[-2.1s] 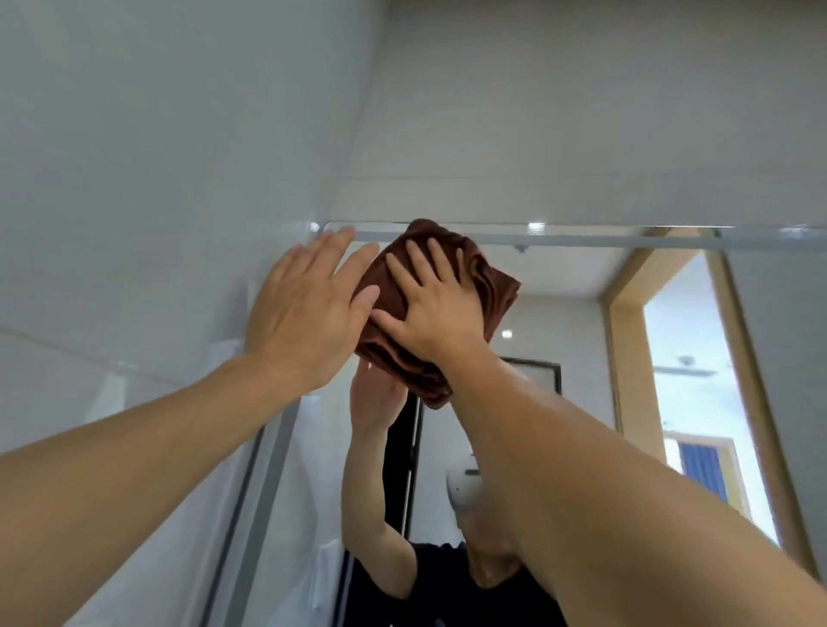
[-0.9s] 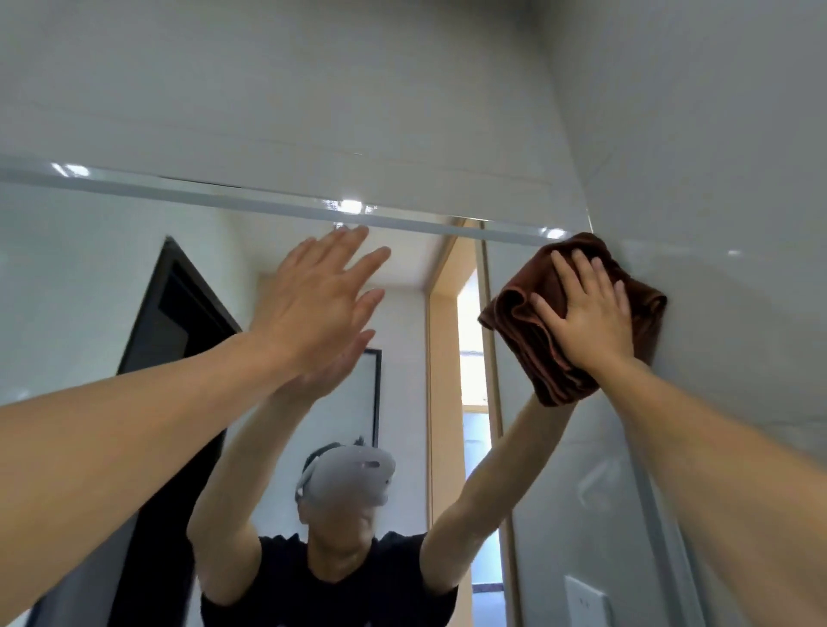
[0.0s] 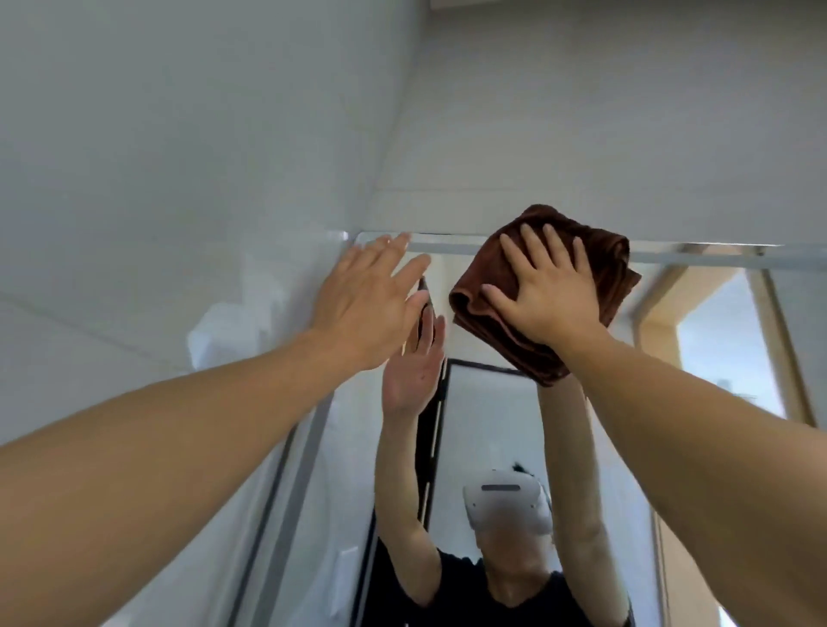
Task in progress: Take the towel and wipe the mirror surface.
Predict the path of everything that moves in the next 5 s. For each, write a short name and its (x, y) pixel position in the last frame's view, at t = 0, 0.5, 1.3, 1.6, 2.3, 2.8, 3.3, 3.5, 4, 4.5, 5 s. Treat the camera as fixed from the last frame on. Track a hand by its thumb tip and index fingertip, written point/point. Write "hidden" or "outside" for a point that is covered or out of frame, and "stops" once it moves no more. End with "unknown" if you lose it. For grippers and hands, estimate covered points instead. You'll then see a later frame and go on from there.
brown towel: (543, 292) (386, 300) (735, 299) outside outside (519, 330) (517, 346) (517, 342) (671, 383) outside outside
left hand: (419, 285)/(422, 249) (326, 259)/(351, 226) (613, 290)/(620, 252) (743, 308)/(756, 270) (551, 315)/(558, 281) (474, 273)/(479, 245) (574, 327)/(546, 282) (578, 329)/(550, 278) (769, 383)/(719, 318) outside outside
right hand: (486, 282)/(507, 235) (330, 298)/(341, 247) (687, 291)/(689, 239) outside (781, 315)/(821, 267) (498, 288)/(509, 257) (604, 246)/(585, 247) (586, 260)/(573, 240) (762, 314)/(712, 298) outside outside

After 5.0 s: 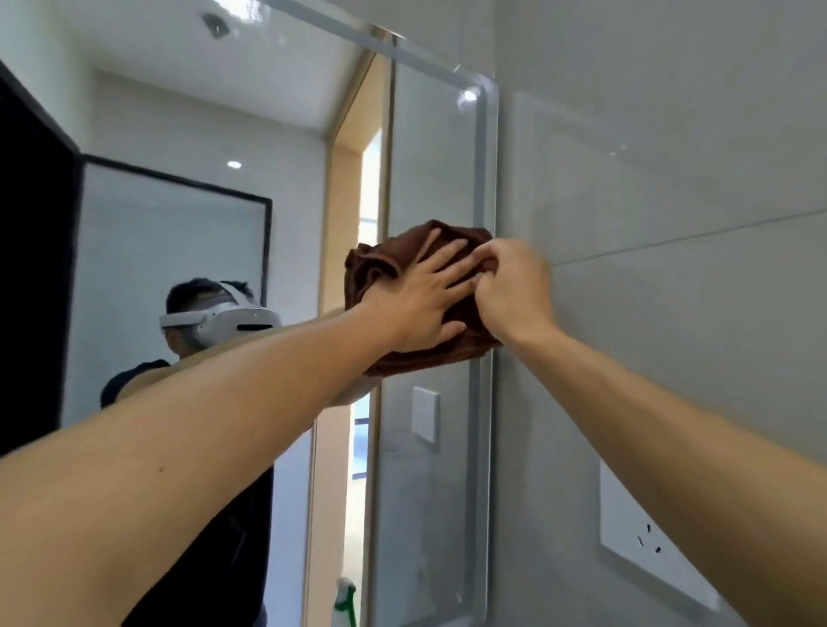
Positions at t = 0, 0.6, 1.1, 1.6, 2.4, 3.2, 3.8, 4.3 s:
brown towel: (426, 297) (452, 299) (433, 581) (377, 328) (257, 365) outside outside outside
left hand: (464, 321)/(478, 269) (501, 305)/(497, 254) outside/(471, 548) (423, 354)/(426, 290) (304, 399)/(324, 325) outside/(36, 406) outside outside
right hand: (492, 274)/(472, 257) (524, 306)/(503, 292) (495, 473)/(467, 474) (446, 403)/(421, 403) (388, 378)/(365, 364) (205, 359)/(200, 320) outside outside

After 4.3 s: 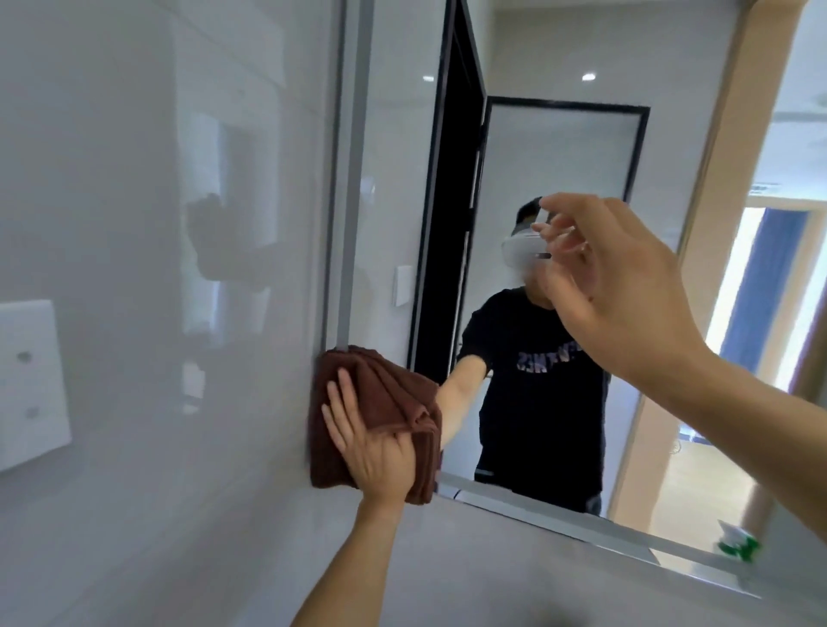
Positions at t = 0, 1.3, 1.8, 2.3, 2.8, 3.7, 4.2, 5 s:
brown towel: (375, 424) outside outside outside outside (637, 154) (633, 159) outside
left hand: (402, 401)/(353, 368) outside outside outside outside (612, 112)/(633, 56) (573, 99)/(546, 87) (790, 130)/(777, 139)
right hand: (557, 261)/(547, 205) (652, 10)/outside (723, 22)/outside outside outside (704, 83)/(692, 36) (712, 78)/(703, 70) outside

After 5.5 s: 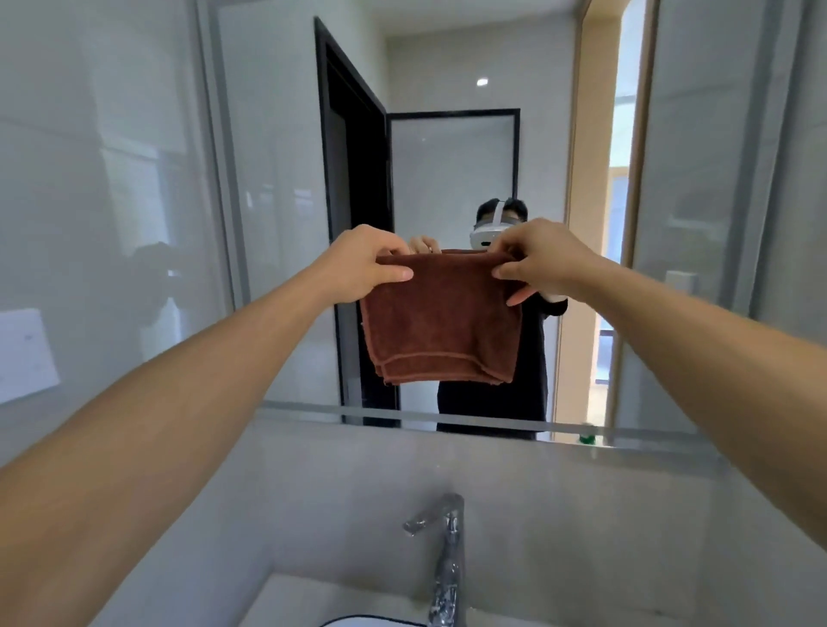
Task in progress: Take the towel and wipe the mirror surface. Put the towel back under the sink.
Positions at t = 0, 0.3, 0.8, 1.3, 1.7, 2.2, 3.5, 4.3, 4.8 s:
brown towel: (442, 317) (368, 446) outside outside outside outside outside hidden hidden
left hand: (410, 275)/(410, 273) (349, 372)/(349, 373) (219, 606)/(228, 592) outside outside outside outside outside outside
right hand: (496, 275)/(495, 269) (438, 364)/(436, 358) (330, 590)/(329, 580) outside outside outside outside outside outside

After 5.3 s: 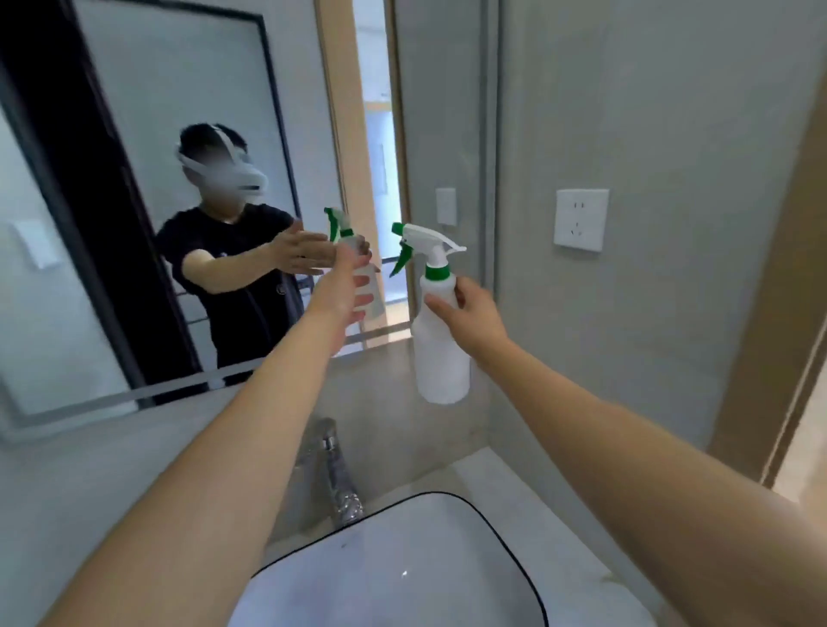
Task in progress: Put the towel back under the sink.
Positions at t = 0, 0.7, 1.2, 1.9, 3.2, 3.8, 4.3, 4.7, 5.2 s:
white spray bottle with green trigger: (439, 323) (92, 317) (199, 291) (284, 281) (278, 274) (387, 282) (646, 323) outside outside
left hand: (346, 237)/(379, 261) outside outside/(26, 136) (159, 98)/(171, 151) (292, 327)/(252, 293) (402, 337)/(362, 297) (655, 410)/(607, 346) (821, 596)/(814, 567) outside
right hand: (429, 296)/(436, 291) (34, 256)/(26, 244) (152, 232)/(139, 214) (260, 228)/(247, 222) (252, 219)/(261, 218) (376, 262)/(387, 257) (658, 350)/(653, 328) outside outside

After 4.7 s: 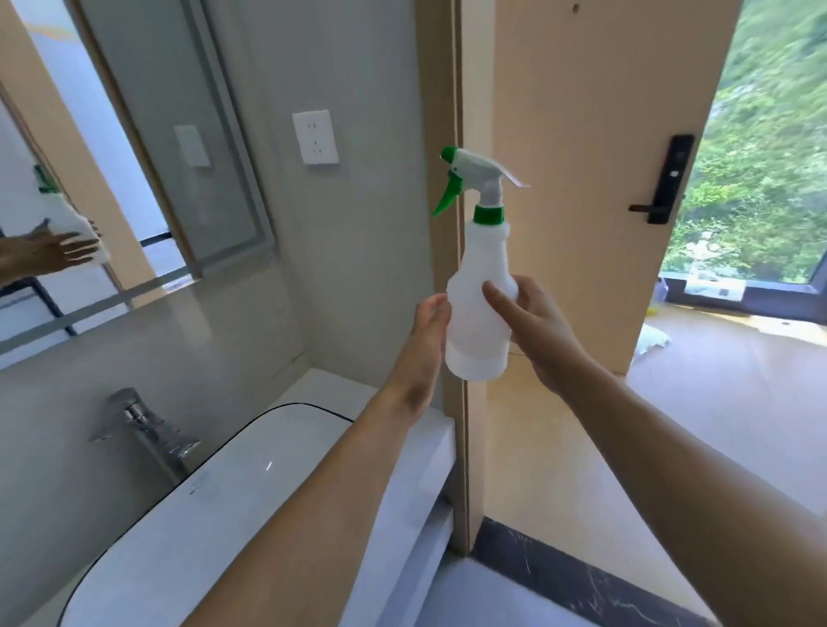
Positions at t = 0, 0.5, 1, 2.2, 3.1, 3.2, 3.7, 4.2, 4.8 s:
white spray bottle with green trigger: (481, 274) (565, 417) (550, 521) (451, 572) (372, 580) (368, 581) (365, 587) stops
left hand: (453, 300)/(458, 297) (531, 424)/(548, 413) (517, 529)/(533, 523) (421, 586)/(438, 576) (341, 607)/(363, 587) (335, 608)/(357, 586) (332, 612)/(355, 586) (338, 623)/(353, 596) outside/(345, 608)
right hand: (486, 283)/(490, 280) (569, 423)/(575, 408) (565, 528)/(561, 517) (467, 573)/(460, 572) (384, 578)/(383, 572) (379, 583)/(380, 574) (384, 585)/(375, 578) (392, 584)/(377, 581) (396, 580)/(383, 574)

